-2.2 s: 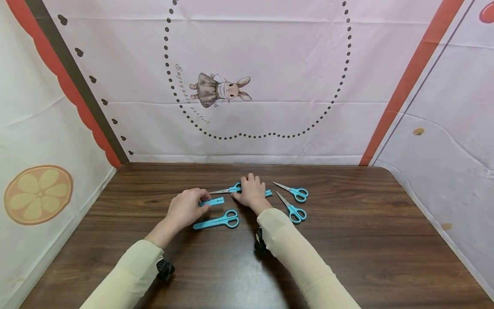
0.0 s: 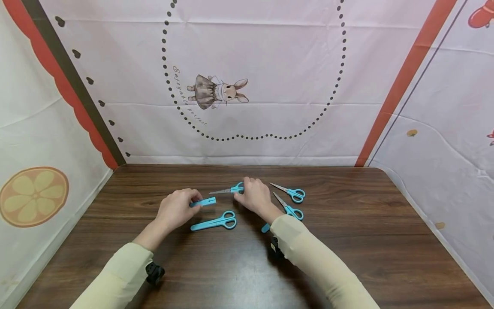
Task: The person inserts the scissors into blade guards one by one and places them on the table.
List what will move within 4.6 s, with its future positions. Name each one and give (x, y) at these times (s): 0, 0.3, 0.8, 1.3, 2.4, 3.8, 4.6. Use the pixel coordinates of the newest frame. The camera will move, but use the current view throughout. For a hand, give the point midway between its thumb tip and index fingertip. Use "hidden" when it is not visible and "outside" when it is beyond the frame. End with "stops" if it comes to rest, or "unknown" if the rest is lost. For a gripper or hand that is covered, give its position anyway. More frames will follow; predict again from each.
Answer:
blue-handled scissors: (232, 190) (233, 192) (236, 193) (242, 196) (258, 204) (269, 206) (272, 206)
blue plastic blade guard: (205, 202) (204, 202) (206, 203) (208, 203) (213, 201) (224, 206) (231, 209)
left hand: (198, 205) (198, 205) (199, 205) (201, 206) (206, 205) (218, 208) (224, 212)
right hand: (237, 188) (237, 190) (240, 192) (245, 194) (262, 200) (274, 205) (276, 203)

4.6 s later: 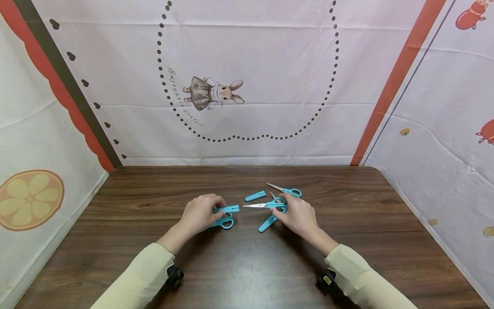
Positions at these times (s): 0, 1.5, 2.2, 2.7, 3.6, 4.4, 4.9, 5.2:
blue-handled scissors: (269, 205) (265, 205) (263, 202) stops
blue plastic blade guard: (228, 209) (234, 209) (237, 207) stops
left hand: (221, 212) (228, 211) (230, 209) stops

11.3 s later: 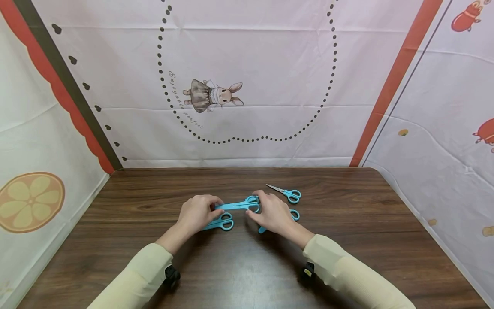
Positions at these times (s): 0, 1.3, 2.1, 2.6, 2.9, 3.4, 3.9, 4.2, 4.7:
blue-handled scissors: (243, 205) (230, 198) (220, 196) (218, 197) (217, 199) stops
blue plastic blade guard: (228, 207) (216, 199) (206, 197) (204, 198) (203, 201) (202, 203) stops
left hand: (220, 209) (206, 201) (197, 199) (194, 201) (193, 203) stops
right hand: (247, 203) (233, 197) (224, 194) (222, 196) (222, 198) (221, 200) (221, 201) (221, 200) (224, 196)

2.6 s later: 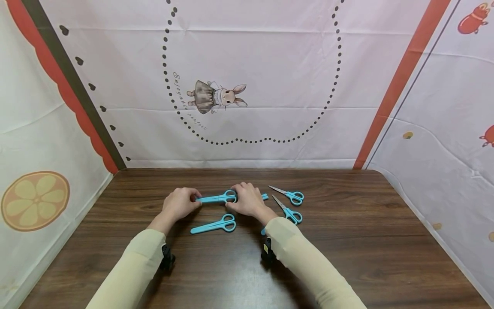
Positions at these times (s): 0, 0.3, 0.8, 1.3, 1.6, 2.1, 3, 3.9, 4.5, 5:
left hand: (197, 202) (196, 204) (195, 206) (195, 207) (195, 207) (195, 207) (201, 206) (219, 213) (231, 218) (239, 223)
right hand: (225, 196) (224, 199) (224, 201) (224, 202) (223, 201) (226, 197) (229, 200) (248, 203) (264, 206) (275, 204)

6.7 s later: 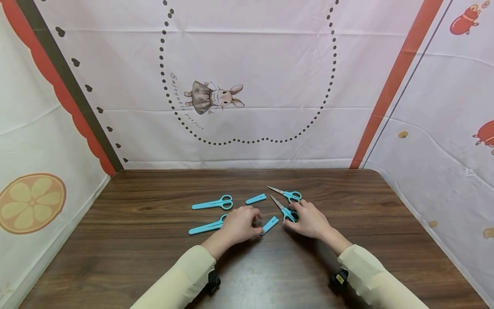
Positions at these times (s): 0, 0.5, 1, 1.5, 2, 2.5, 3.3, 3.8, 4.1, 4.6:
blue plastic blade guard: (269, 225) (269, 225) (268, 224) (269, 224) (269, 224) (267, 225) (264, 222) (260, 219) (257, 217) (249, 214)
left hand: (260, 226) (262, 227) (264, 230) (264, 230) (263, 229) (259, 228) (255, 224) (251, 222) (248, 219) (240, 217)

